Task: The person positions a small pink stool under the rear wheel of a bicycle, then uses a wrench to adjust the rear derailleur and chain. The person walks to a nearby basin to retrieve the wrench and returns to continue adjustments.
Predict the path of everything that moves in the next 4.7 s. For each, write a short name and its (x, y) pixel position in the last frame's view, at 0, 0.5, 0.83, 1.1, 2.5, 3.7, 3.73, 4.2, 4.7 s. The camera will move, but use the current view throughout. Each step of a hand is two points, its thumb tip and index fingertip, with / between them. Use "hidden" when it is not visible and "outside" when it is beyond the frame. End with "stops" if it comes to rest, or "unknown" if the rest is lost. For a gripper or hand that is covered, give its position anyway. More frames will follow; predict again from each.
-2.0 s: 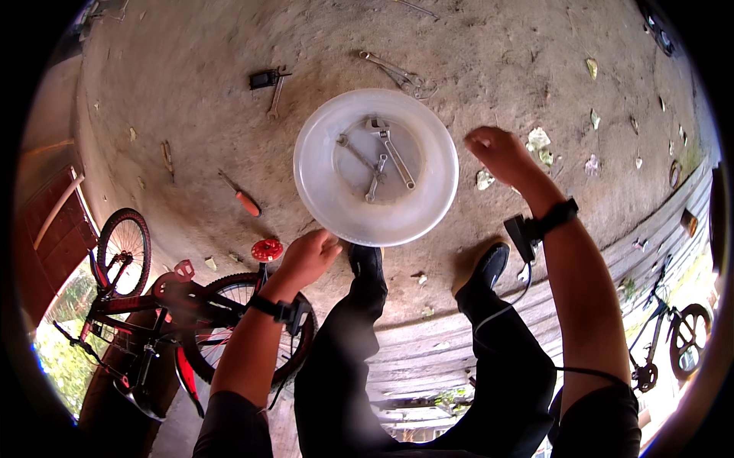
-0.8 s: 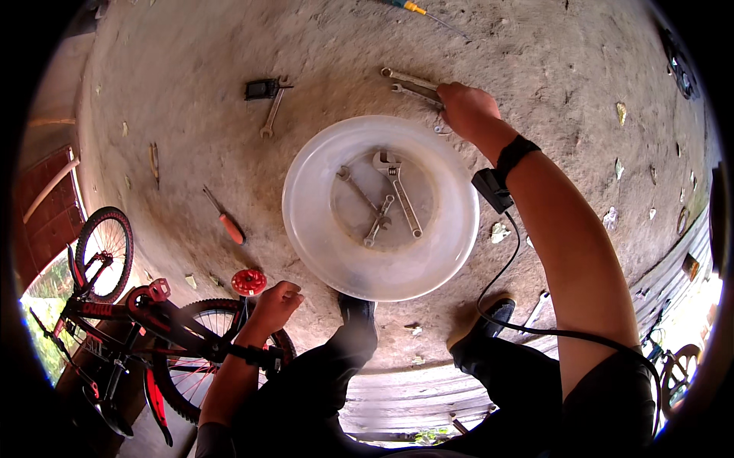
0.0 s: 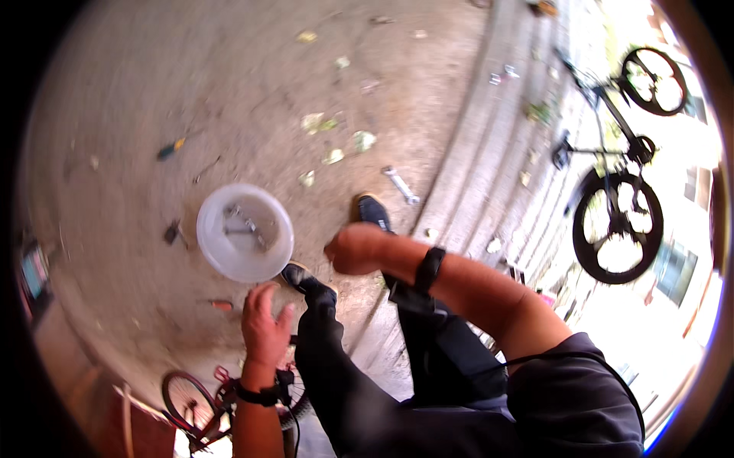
silver open-end wrench: (283, 270) (390, 379) (417, 368) (476, 356) (544, 284) (568, 232) (569, 230) (584, 212) (591, 226)
small pink folding stool: hidden (528, 304) (528, 304) (528, 304) (526, 301) (488, 299) (489, 297) (548, 287) (548, 287)
left hand: (293, 309)/(277, 288) (396, 389)/(388, 378) (428, 380)/(416, 371) (484, 367)/(472, 367) (553, 291)/(547, 293) (567, 236)/(563, 237) (568, 233)/(564, 234) (580, 211)/(578, 211) (587, 221)/(585, 221)
right hand: (342, 261)/(340, 261) (443, 377)/(443, 364) (485, 378)/(486, 371) (524, 364)/(517, 360) (543, 290)/(540, 292) (510, 278)/(502, 282) (511, 278)/(503, 281) (565, 265)/(562, 258) (608, 245)/(609, 241)

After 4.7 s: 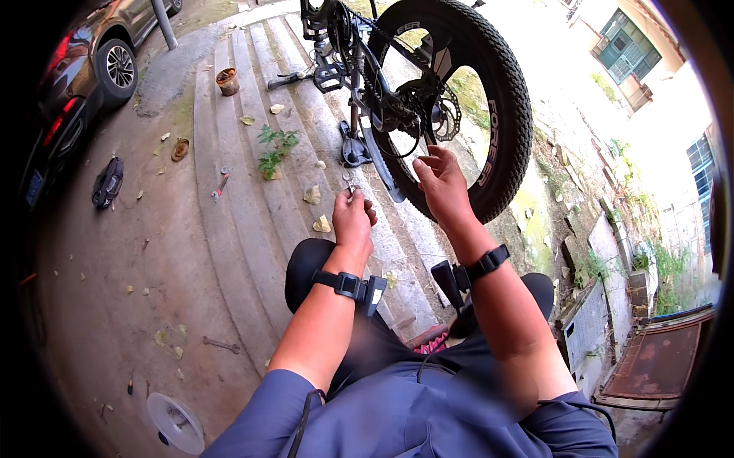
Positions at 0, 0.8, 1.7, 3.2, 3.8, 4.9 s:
silver open-end wrench: (351, 191) (335, 131) (346, 136) (373, 127) (369, 135) (367, 131)
left hand: (356, 190)/(359, 193) (341, 136)/(346, 136) (353, 140)/(356, 141) (387, 130)/(381, 126) (388, 137)/(385, 136) (386, 137)/(384, 130)
right hand: (415, 162)/(427, 151) (414, 141)/(411, 139) (418, 139)/(413, 138) (394, 131)/(409, 118) (396, 134)/(412, 121) (405, 141)/(407, 128)

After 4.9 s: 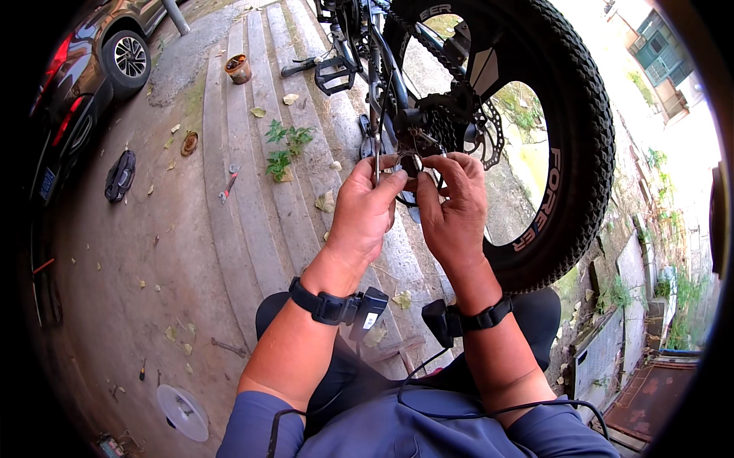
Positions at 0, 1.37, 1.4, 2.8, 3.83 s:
silver open-end wrench: (377, 163) (389, 146) (389, 146) (386, 151) (391, 133)
left hand: (403, 172)/(401, 160) (388, 158)/(384, 142) (388, 157)/(384, 142) (393, 160)/(387, 158) (380, 134)/(395, 122)
right hand: (427, 180)/(432, 162) (417, 167)/(426, 170) (417, 168)/(426, 170) (413, 172)/(422, 172) (413, 174)/(422, 174)

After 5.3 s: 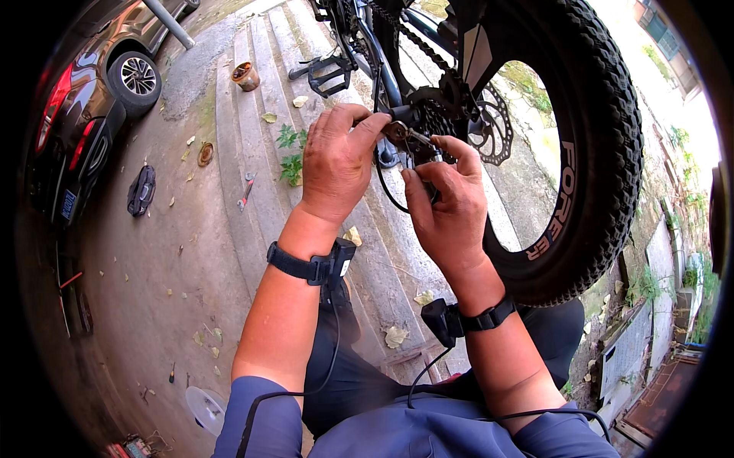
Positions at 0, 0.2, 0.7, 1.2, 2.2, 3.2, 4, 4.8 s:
silver open-end wrench: (384, 132) (385, 131) (385, 134) (360, 130) (357, 130) (378, 138) (393, 138) (393, 147)
left hand: (372, 133)/(384, 118) (373, 134)/(385, 119) (376, 141)/(384, 125) (362, 139)/(359, 131) (332, 121)/(327, 123) (380, 145)/(385, 134) (394, 143)/(389, 142) (396, 158)/(390, 147)

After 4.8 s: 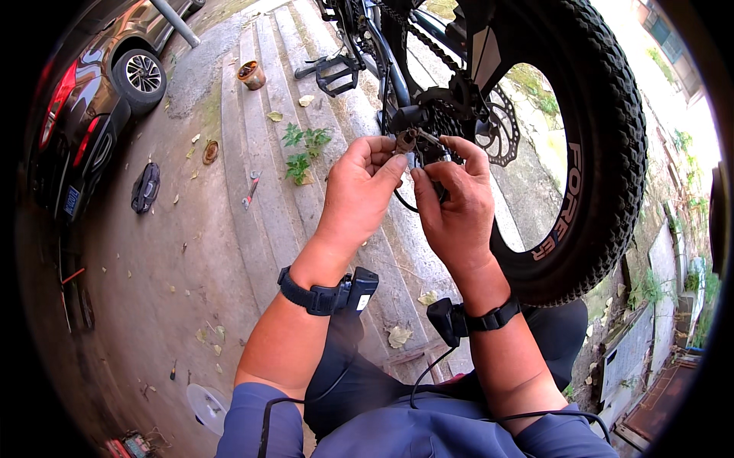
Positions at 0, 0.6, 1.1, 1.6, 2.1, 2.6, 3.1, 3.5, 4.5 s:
silver open-end wrench: (400, 147) (349, 114) (363, 114) (339, 124) (342, 146) (342, 150) (343, 151) (345, 152) (350, 152)
left hand: (404, 157)/(398, 147) (329, 98)/(327, 98) (335, 99)/(340, 98) (313, 115)/(319, 113) (321, 131)/(325, 134) (323, 134)/(327, 137) unknown
right hand: (421, 175)/(429, 173) (421, 176)/(429, 176) (421, 175)/(428, 177) (422, 174)/(432, 175) (432, 170)/(436, 170) (435, 163)/(442, 167) stops

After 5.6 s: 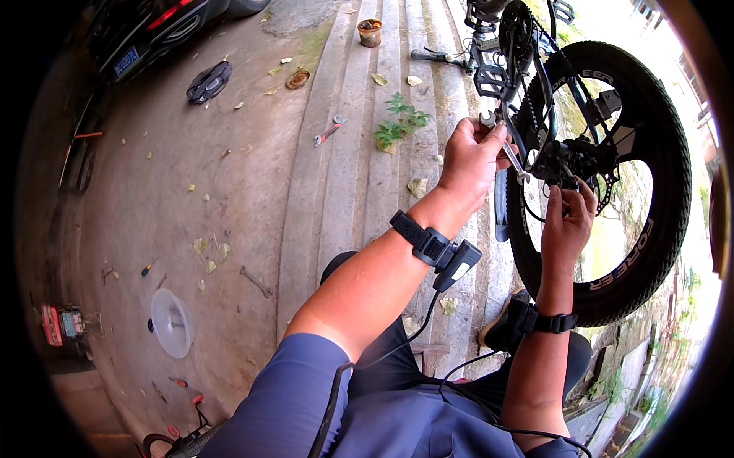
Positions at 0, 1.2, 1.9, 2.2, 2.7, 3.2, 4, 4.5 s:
silver open-end wrench: (507, 149) (471, 163) (448, 254) (420, 293) (340, 310) (136, 234) (193, 44) (137, 86)
left hand: (501, 128)/(498, 129) (464, 123)/(468, 132) (455, 238)/(454, 245) (430, 289)/(430, 304) (351, 311)/(341, 314) (124, 225)/(143, 227) (124, 291)/(141, 305) (105, 240)/(115, 246)
right hand: (555, 190)/(555, 195) (557, 180)/(560, 189) (557, 208)/(558, 216) (563, 205)/(566, 217) (514, 218)/(514, 229) (132, 226)/(152, 237) (194, 39)/(199, 40) (133, 87)/(141, 86)

